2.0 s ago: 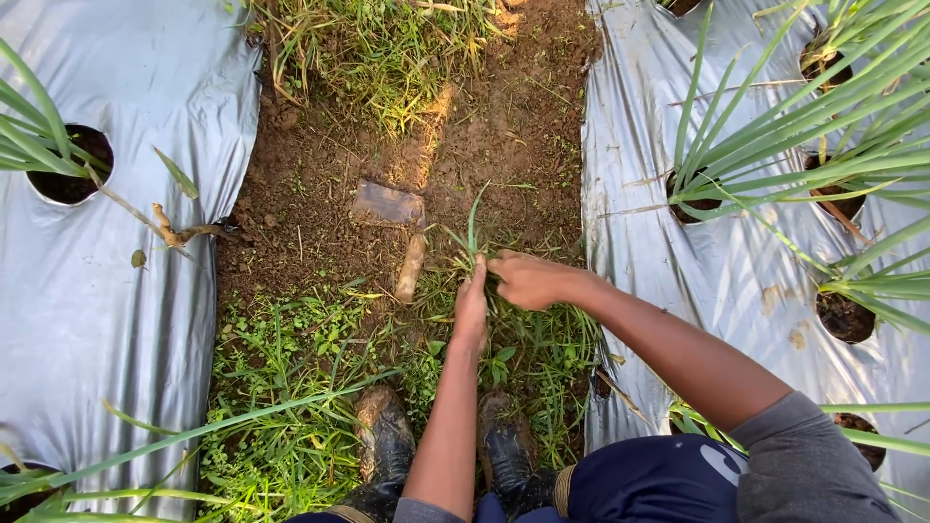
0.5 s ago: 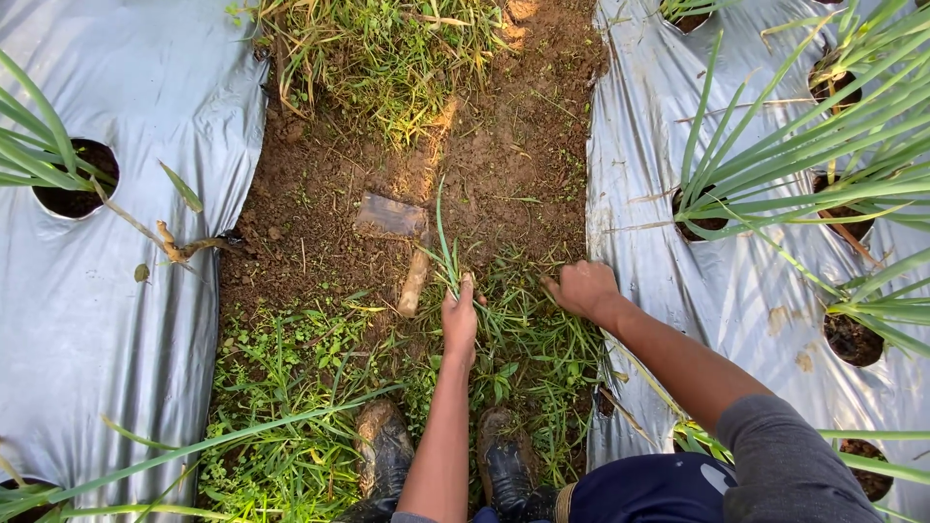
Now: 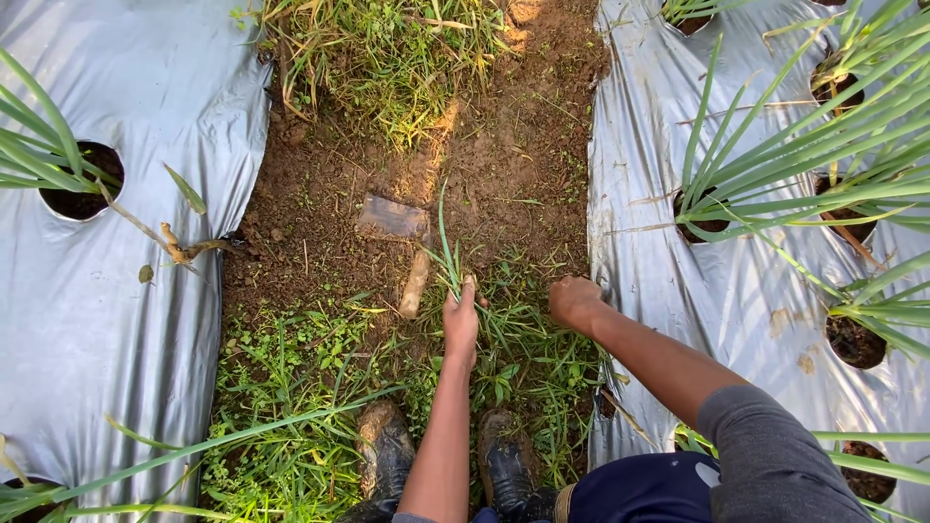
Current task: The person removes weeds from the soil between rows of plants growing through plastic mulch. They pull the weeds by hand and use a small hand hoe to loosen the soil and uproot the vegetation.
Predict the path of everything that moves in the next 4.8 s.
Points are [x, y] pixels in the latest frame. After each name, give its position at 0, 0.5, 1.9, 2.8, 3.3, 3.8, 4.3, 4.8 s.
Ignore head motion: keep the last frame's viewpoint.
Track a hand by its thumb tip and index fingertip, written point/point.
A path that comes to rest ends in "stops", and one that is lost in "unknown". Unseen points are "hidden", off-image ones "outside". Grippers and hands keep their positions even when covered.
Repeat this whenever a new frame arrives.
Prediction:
small hand hoe with wooden handle: [413, 248] [413, 248] [413, 248] [413, 248] [425, 207] [657, 305] [650, 341] [588, 318]
bunch of weeds with a long green leaf: [452, 266] [453, 269] [454, 260] [489, 267] [584, 277] [545, 275] [541, 277] [544, 268]
left hand: [465, 284]/[473, 293] [465, 286]/[472, 294] [465, 278]/[474, 284] [505, 286]/[507, 291] [598, 302]/[574, 317] [576, 301]/[531, 293] [555, 310]/[525, 295] [527, 283]/[517, 290]
right hand: [559, 309]/[569, 313] [564, 302]/[578, 310] [569, 306]/[585, 313] [473, 213]/[478, 233] [419, 218]/[423, 225] [617, 317]/[608, 338] [608, 353]/[594, 369] [559, 342]/[557, 354]

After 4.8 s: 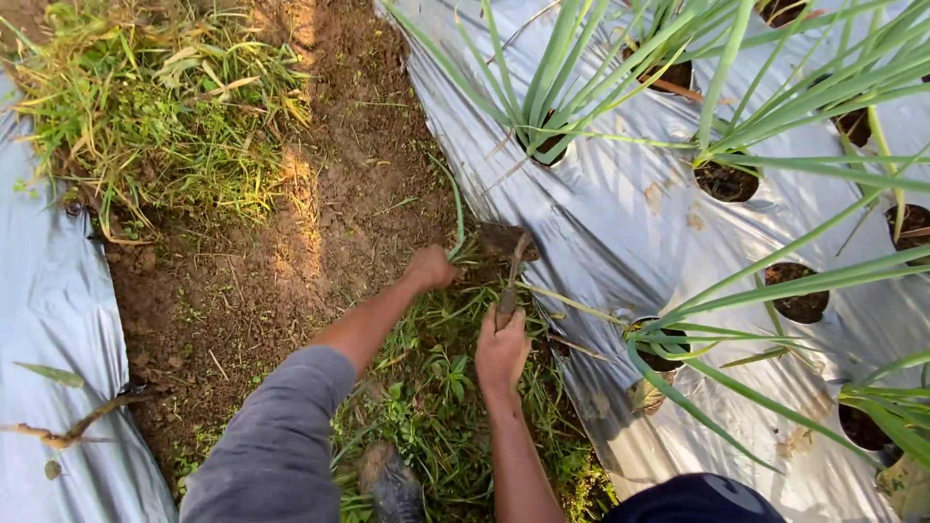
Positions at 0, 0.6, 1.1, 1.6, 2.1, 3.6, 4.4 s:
small hand hoe with wooden handle: [510, 272] [512, 256] [540, 242] [538, 245] [526, 248] [499, 292] [474, 268]
bunch of weeds with a long green leaf: [459, 244] [448, 248] [450, 253] [456, 256] [455, 257] [358, 249] [402, 323]
left hand: [451, 265]/[444, 276] [445, 274]/[436, 288] [450, 280]/[440, 291] [454, 281]/[447, 292] [449, 284]/[442, 292] [352, 276]/[358, 286] [372, 333]/[390, 324]
right hand: [491, 309]/[497, 319] [497, 286]/[506, 308] [516, 278]/[517, 303] [508, 282]/[517, 291] [500, 284]/[512, 288] [481, 326]/[482, 346] [455, 290]/[457, 309]

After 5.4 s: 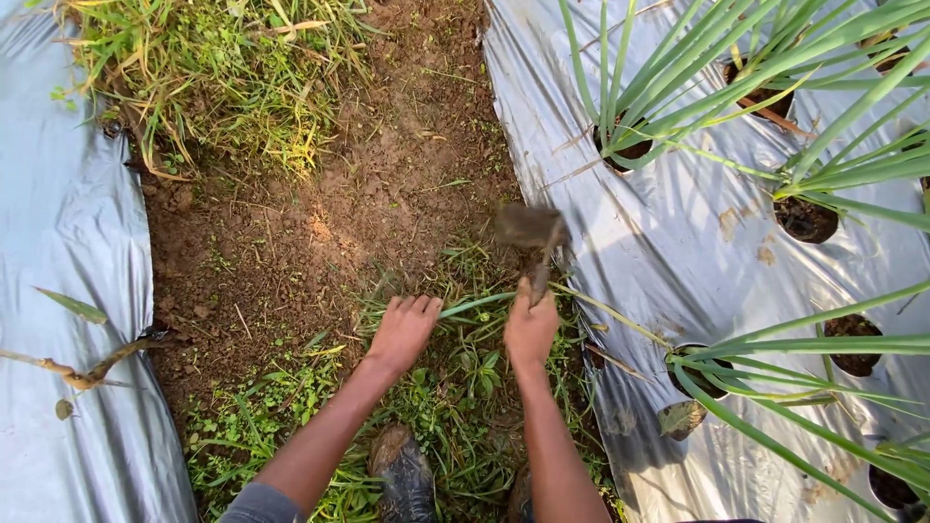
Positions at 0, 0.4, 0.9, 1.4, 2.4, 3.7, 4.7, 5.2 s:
small hand hoe with wooden handle: [539, 259] [528, 264] [534, 276] [529, 294] [540, 334] [459, 367] stops
bunch of weeds with a long green leaf: [456, 308] [460, 316] [452, 315] [428, 264] [421, 221] [387, 271] [373, 266] [379, 257]
left hand: [424, 330]/[433, 312] [421, 328]/[437, 317] [414, 330]/[436, 316] [431, 292]/[425, 271] [428, 239]/[428, 236] [407, 304]/[376, 285] [406, 291]/[374, 285] [415, 263]/[377, 269]
right hand: [524, 285]/[517, 298] [513, 291]/[507, 305] [511, 309]/[504, 318] [501, 332]/[497, 340] [510, 358]/[514, 357] [487, 218]/[489, 221] [456, 197]/[456, 185] [415, 263]/[419, 259]

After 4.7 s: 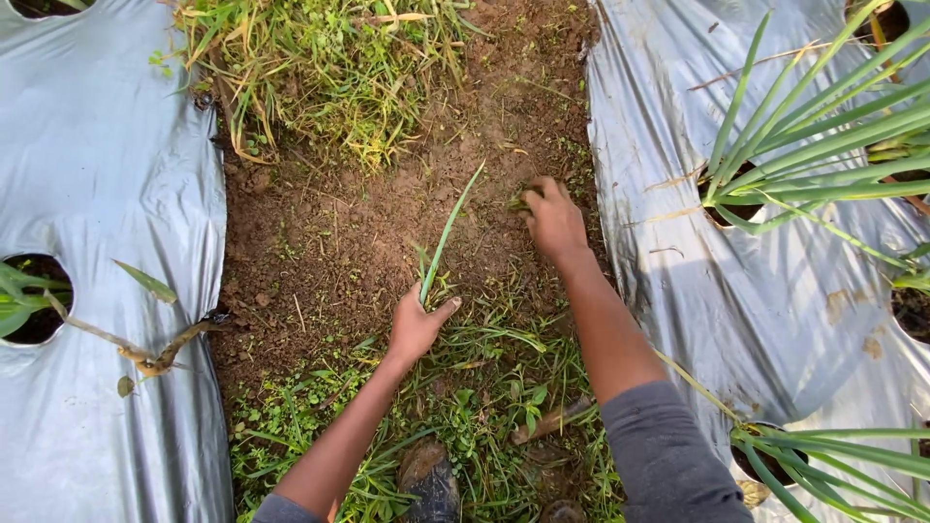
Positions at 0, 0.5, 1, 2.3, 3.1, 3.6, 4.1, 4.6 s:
small hand hoe with wooden handle: [564, 415] [564, 415] [564, 415] [415, 248] [400, 252] stops
bunch of weeds with a long green leaf: [430, 275] [442, 271] [465, 279] [330, 305] [446, 308] [445, 306] [429, 301] [432, 303]
left hand: [460, 307]/[426, 292] [481, 286]/[435, 279] [482, 311]/[465, 302] [378, 308]/[367, 302] [448, 337]/[428, 313] [450, 338]/[425, 317] [451, 328]/[422, 319] [453, 329]/[424, 321]
right hand: [522, 214]/[525, 201] [478, 283]/[482, 279] [493, 350]/[499, 304] [427, 250]/[423, 243] [535, 289]/[531, 283] [522, 295]/[521, 279] [532, 269]/[551, 265] [542, 289]/[542, 280]

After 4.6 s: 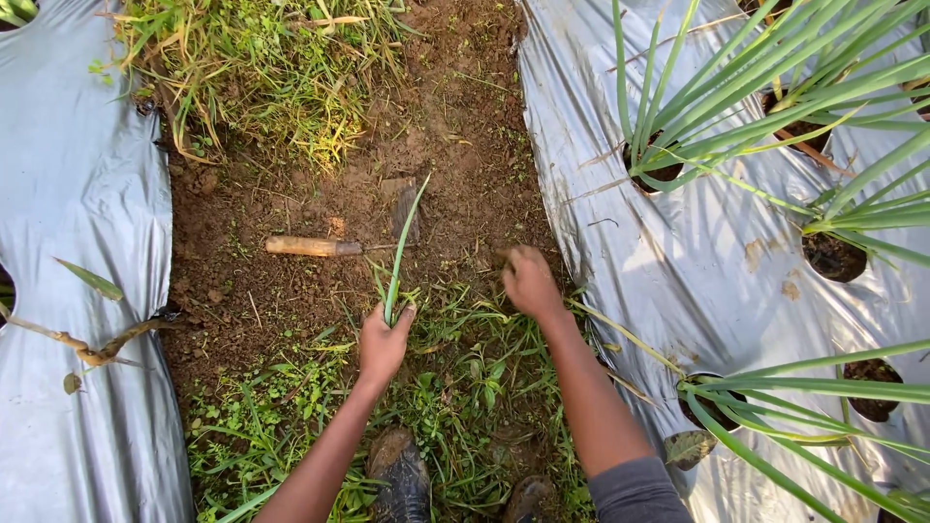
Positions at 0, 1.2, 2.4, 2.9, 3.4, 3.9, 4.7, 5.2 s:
bunch of weeds with a long green leaf: [392, 291] [387, 291] [370, 294] [369, 295] [363, 295] [361, 298] [364, 300] [403, 291]
left hand: [414, 313]/[388, 310] [413, 305]/[405, 303] [397, 309]/[376, 306] [395, 308]/[389, 308] [389, 309]/[383, 308] [390, 309]/[388, 311] [390, 308]/[389, 310] [432, 309]/[426, 311]
right hand: [500, 270]/[500, 262] [423, 347]/[432, 303] [449, 301]/[443, 278] [448, 289]/[440, 284] [440, 285]/[432, 275] [448, 293]/[448, 282] [460, 279]/[445, 289] [435, 340]/[426, 329]

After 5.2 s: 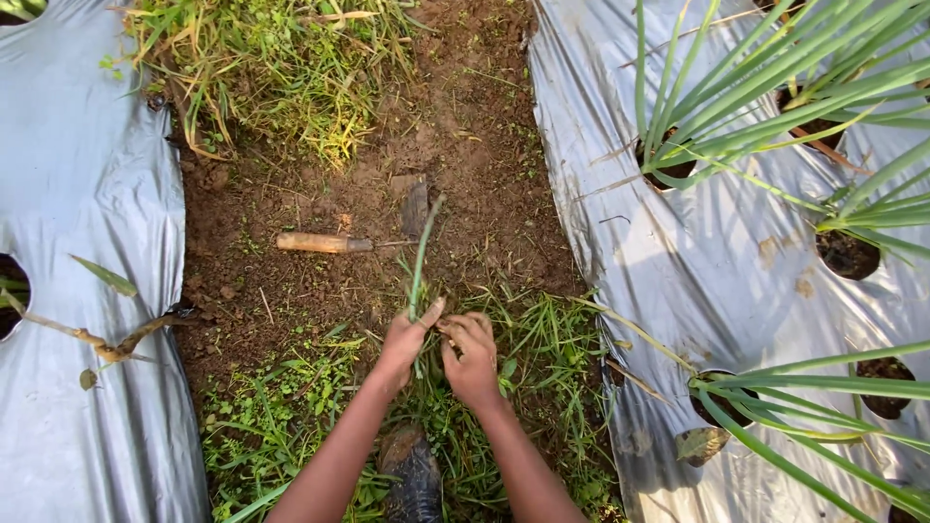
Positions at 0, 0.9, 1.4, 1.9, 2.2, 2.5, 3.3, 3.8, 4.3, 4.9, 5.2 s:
bunch of weeds with a long green leaf: [416, 288] [385, 294] [387, 293] [379, 294] [381, 293] [379, 295] [406, 296] [362, 297] [369, 300] [365, 298] [374, 296]
left hand: [445, 306]/[438, 308] [417, 316]/[399, 312] [428, 311]/[414, 307] [417, 317]/[394, 314] [420, 315]/[392, 312] [420, 314]/[387, 314] [444, 315]/[421, 303] [405, 302]/[371, 308] [413, 310]/[373, 315] [409, 308]/[371, 313] [416, 305]/[382, 309]
right hand: [448, 338]/[439, 326] [494, 251]/[491, 247] [458, 323]/[451, 311] [452, 295]/[456, 286] [464, 306]/[463, 290] [457, 304]/[458, 281] [452, 336]/[444, 330] [427, 296]/[450, 297] [442, 295]/[449, 305] [441, 295]/[452, 307] [460, 311]/[458, 314]

